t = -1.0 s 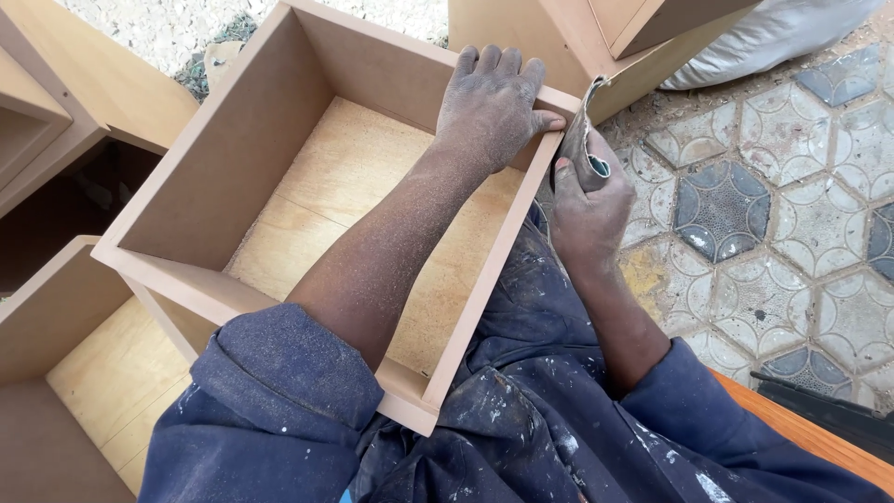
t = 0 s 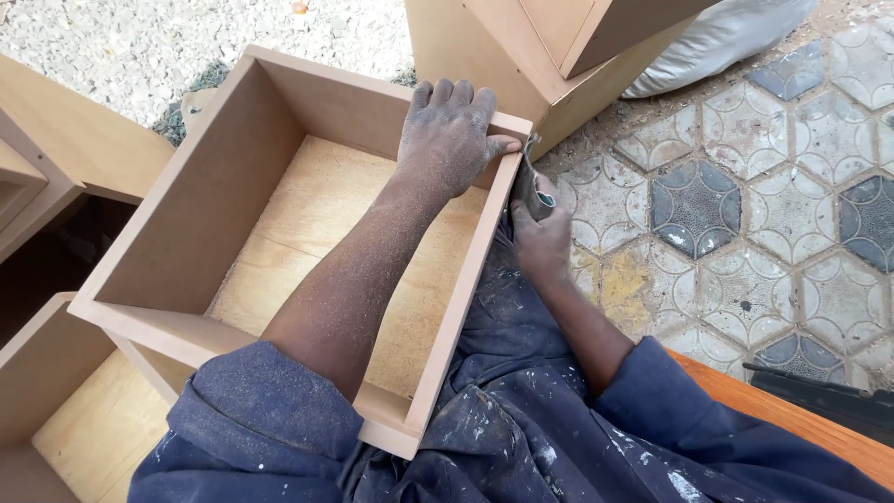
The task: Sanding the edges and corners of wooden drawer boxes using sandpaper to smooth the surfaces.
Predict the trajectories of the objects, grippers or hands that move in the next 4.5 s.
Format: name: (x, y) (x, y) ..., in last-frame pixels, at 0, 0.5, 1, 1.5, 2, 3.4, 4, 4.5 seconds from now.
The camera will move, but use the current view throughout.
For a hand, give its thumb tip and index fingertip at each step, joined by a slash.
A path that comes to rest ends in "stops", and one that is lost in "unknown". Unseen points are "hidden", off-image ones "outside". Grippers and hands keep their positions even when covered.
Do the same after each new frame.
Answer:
folded teal-backed sandpaper: (531, 182) (523, 196) (533, 177) (544, 153) (543, 158) (534, 177) (527, 180) (537, 163)
right hand: (513, 208)/(526, 177) (511, 218)/(512, 212) (514, 202)/(518, 169) (516, 175)/(528, 139) (517, 180)/(524, 140) (513, 207)/(516, 176) (508, 212)/(532, 193) (513, 198)/(509, 168)

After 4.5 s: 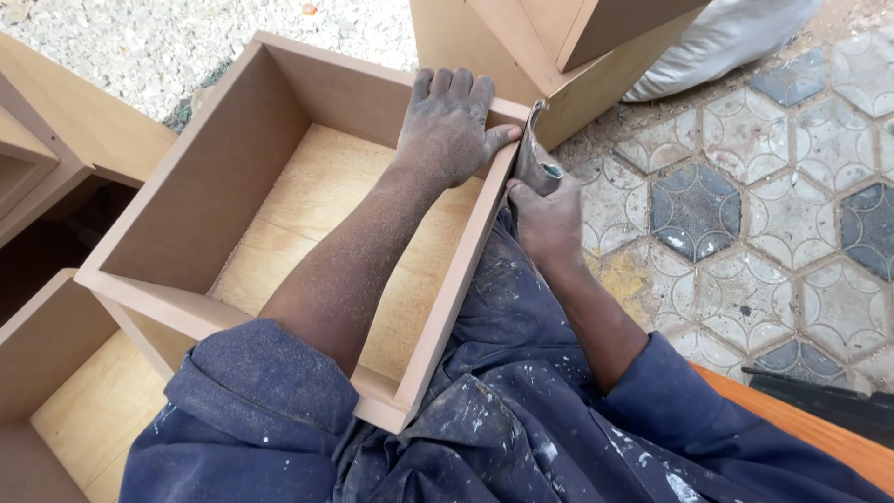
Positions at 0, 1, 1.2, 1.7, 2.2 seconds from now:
folded teal-backed sandpaper: (536, 154) (549, 156) (584, 102) (508, 167) (510, 179)
left hand: (521, 126)/(476, 100) (520, 153)/(521, 92) (514, 149)/(508, 96) (474, 304)/(475, 232) (468, 332)/(465, 261)
right hand: (512, 188)/(508, 159) (534, 184)/(559, 176) (564, 142)/(568, 99) (521, 215)/(483, 162) (489, 228)/(483, 170)

